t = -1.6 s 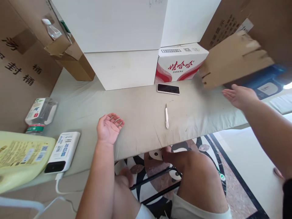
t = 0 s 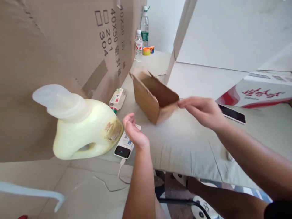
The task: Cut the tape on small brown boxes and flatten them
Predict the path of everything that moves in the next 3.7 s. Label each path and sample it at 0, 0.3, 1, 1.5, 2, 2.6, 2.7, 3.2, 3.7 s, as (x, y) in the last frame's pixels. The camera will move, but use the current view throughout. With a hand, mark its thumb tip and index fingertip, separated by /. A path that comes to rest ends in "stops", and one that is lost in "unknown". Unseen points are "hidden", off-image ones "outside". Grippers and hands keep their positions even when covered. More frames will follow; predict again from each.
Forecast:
small brown cardboard box: (154, 97) (194, 142) (211, 136) (208, 140) (192, 115) (217, 134) (219, 132) (203, 134) (211, 134)
white utility knife: (229, 155) (229, 155) (229, 155) (229, 155) (229, 155) (229, 155) (229, 155) (229, 155) (253, 140)
left hand: (127, 121)/(134, 116) (166, 123)/(172, 116) (201, 122)/(197, 121) (202, 125)/(198, 117) (178, 116)/(180, 113) (206, 136)/(197, 146) (200, 128)/(190, 127) (208, 129)/(201, 122) (229, 162)/(231, 151)
right hand: (185, 107)/(180, 111) (262, 172)/(257, 179) (260, 162)/(267, 148) (260, 156)/(245, 144) (241, 153)/(222, 137) (262, 157)/(245, 139) (255, 158)/(238, 139) (228, 146)/(225, 139) (253, 150)/(245, 139)

